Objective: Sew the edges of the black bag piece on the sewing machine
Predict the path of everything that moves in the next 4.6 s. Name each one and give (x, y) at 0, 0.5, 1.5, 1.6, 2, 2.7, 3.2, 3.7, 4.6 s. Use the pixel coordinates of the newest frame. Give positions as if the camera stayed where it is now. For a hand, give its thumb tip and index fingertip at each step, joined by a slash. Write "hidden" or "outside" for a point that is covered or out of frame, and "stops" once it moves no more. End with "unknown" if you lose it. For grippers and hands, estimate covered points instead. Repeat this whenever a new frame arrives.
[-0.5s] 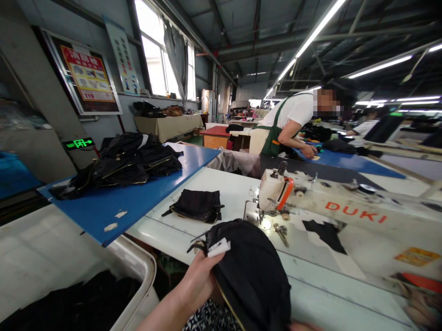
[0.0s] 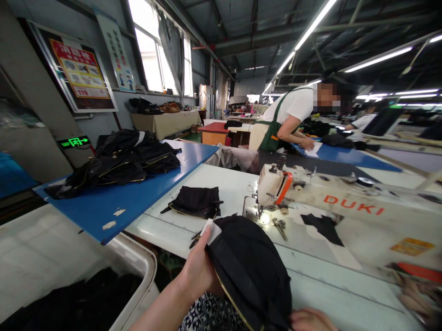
black bag piece with white label: (249, 271) (254, 264) (252, 265) (253, 266) (249, 270) (241, 285) (241, 283) (230, 288) (236, 282)
left hand: (214, 228)/(229, 230) (216, 227)/(239, 229) (215, 224)/(224, 222) (214, 224)/(224, 222) (212, 222)/(229, 223) (222, 245)/(232, 243) (240, 283)/(241, 252) (238, 284)/(244, 264) (234, 287)/(239, 259)

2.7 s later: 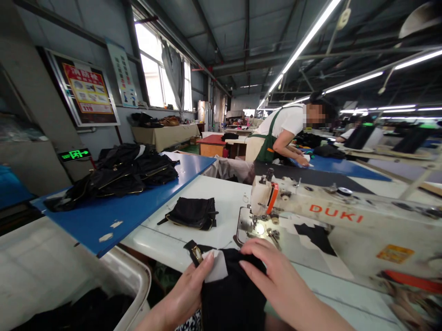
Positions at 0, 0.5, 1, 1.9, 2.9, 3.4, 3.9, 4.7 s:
black bag piece with white label: (231, 291) (230, 287) (220, 293) (227, 289) (220, 292) (225, 275) (216, 275) (211, 255)
left hand: (214, 253)/(225, 251) (228, 287)/(232, 259) (228, 289)/(234, 270) (225, 293)/(230, 267) (208, 271)/(214, 255) (202, 265)/(213, 246) (192, 241)/(197, 242) (191, 212)/(194, 202)
right hand: (247, 258)/(242, 256) (250, 249)/(248, 255) (238, 255)/(238, 265) (244, 242)/(247, 250) (247, 261)/(236, 240) (253, 232)/(255, 239) (256, 241)/(256, 241) (249, 243)/(248, 245)

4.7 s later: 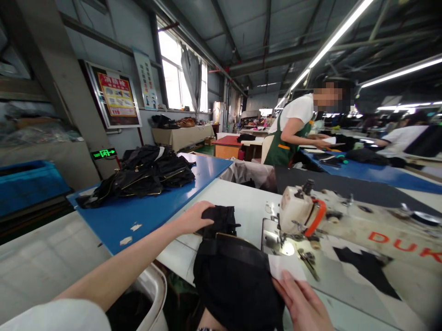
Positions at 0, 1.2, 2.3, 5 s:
black bag piece with white label: (236, 280) (226, 292) (240, 291) outside
small stack of black zippered fabric pieces: (219, 221) (155, 197) stops
left hand: (211, 224)/(214, 211) (255, 264)/(264, 271) (240, 255)/(245, 267) (252, 305)/(262, 317)
right hand: (285, 274)/(281, 273) (263, 284)/(252, 272) (282, 273)/(281, 281) outside/(280, 329)

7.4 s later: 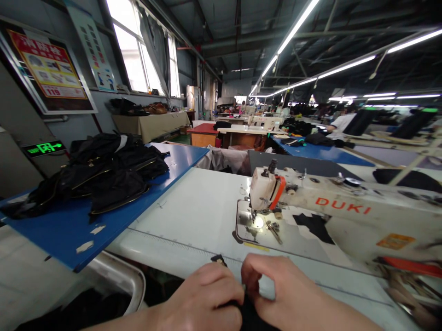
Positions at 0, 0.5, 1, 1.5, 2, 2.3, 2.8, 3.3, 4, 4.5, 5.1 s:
black bag piece with white label: (250, 315) (230, 304) (192, 283) (192, 226) (205, 229) (208, 228) (211, 228) (215, 227) (224, 220) (224, 220) (223, 215)
left hand: (240, 326)/(231, 327) (218, 271)/(223, 276) (197, 237)/(197, 235) (223, 219)/(225, 220) (238, 223)/(240, 224) (239, 221)/(242, 221) (241, 220)/(244, 221) (245, 219)/(243, 212) (252, 213)/(252, 209) (250, 213)/(253, 209) (252, 235)/(254, 232)
right hand: (263, 298)/(248, 297) (245, 290)/(237, 282) (210, 250)/(208, 267) (217, 230)/(223, 230) (242, 237)/(239, 235) (243, 234)/(243, 237) (247, 233)/(245, 235) (254, 237)/(251, 239) (261, 231)/(257, 232) (260, 232)/(257, 231) (262, 231)/(260, 234)

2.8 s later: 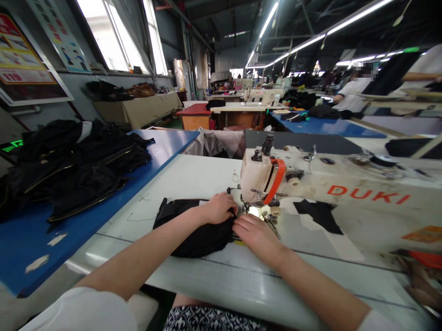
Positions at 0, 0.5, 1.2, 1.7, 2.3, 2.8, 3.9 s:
black bag piece with white label: (193, 228) (199, 226) (210, 217) (211, 215) (208, 211) (207, 211) (209, 214)
left hand: (231, 215)/(235, 216) (235, 212)/(233, 204) (244, 205)/(244, 200) (242, 205)/(246, 199) (243, 233)/(246, 230) (241, 215)/(242, 216) (247, 230)/(246, 233)
right hand: (237, 231)/(234, 233) (245, 235)/(242, 238) (255, 226)/(250, 228) (254, 228)/(249, 227) (255, 228)/(252, 230) (257, 244)/(249, 236) (252, 266)/(242, 259)

